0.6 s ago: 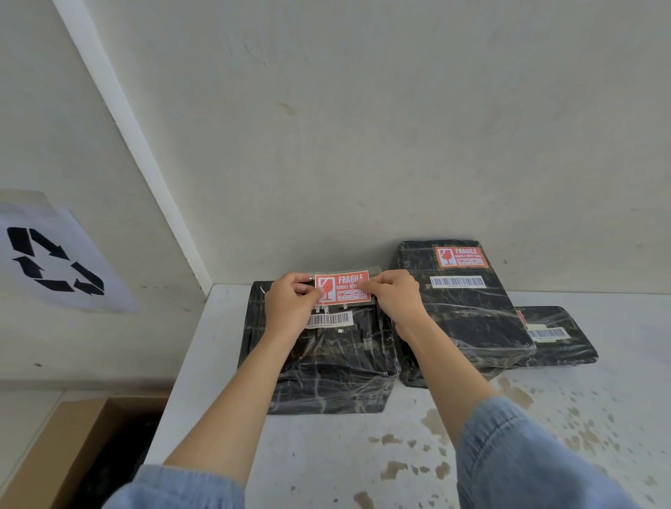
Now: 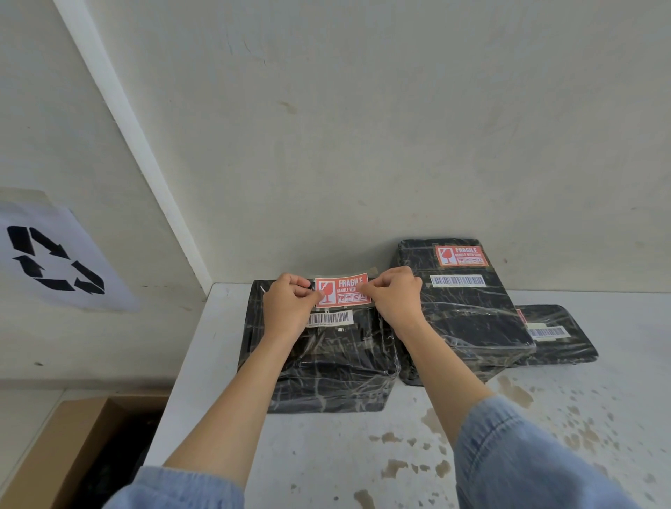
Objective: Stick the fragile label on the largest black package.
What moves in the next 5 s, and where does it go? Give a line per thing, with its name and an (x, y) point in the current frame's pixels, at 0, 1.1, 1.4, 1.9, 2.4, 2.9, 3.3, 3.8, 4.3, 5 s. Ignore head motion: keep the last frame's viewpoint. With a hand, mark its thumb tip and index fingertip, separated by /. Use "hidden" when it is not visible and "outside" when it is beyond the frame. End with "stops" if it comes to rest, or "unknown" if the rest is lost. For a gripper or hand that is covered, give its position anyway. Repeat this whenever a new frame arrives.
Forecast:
left hand: (322, 291)/(308, 285) (321, 291)/(308, 289) (322, 286)/(309, 285) (319, 288)/(308, 285) (320, 292)/(305, 289) (320, 293)/(306, 289) (320, 292)/(304, 288) (345, 305)/(337, 274) (325, 301)/(313, 267) (325, 296)/(308, 264)
right hand: (360, 283)/(365, 293) (364, 285)/(367, 293) (364, 282)/(367, 293) (363, 283)/(366, 298) (362, 286)/(365, 297) (363, 287)/(366, 298) (363, 288)/(367, 299) (363, 287)/(366, 297) (364, 287)/(369, 297) (341, 302)/(386, 272)

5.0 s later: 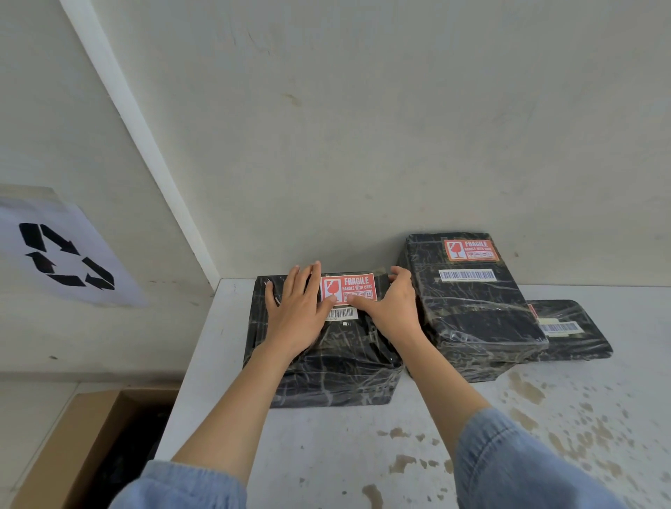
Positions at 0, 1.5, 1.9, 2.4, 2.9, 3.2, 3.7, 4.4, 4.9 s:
left hand: (332, 292)/(314, 259) (325, 295)/(309, 259) (303, 305)/(266, 272) (292, 302)/(255, 280) (293, 303)/(254, 280) (293, 302)/(253, 281) (292, 303)/(253, 281) (292, 302)/(254, 280) (274, 306)/(242, 285)
right hand: (348, 297)/(394, 267) (354, 302)/(351, 275) (353, 301)/(367, 268) (366, 270)/(383, 275) (386, 271)/(373, 284) (337, 279)/(375, 264) (321, 300)/(371, 257) (372, 276)/(384, 273) (343, 309)/(358, 277)

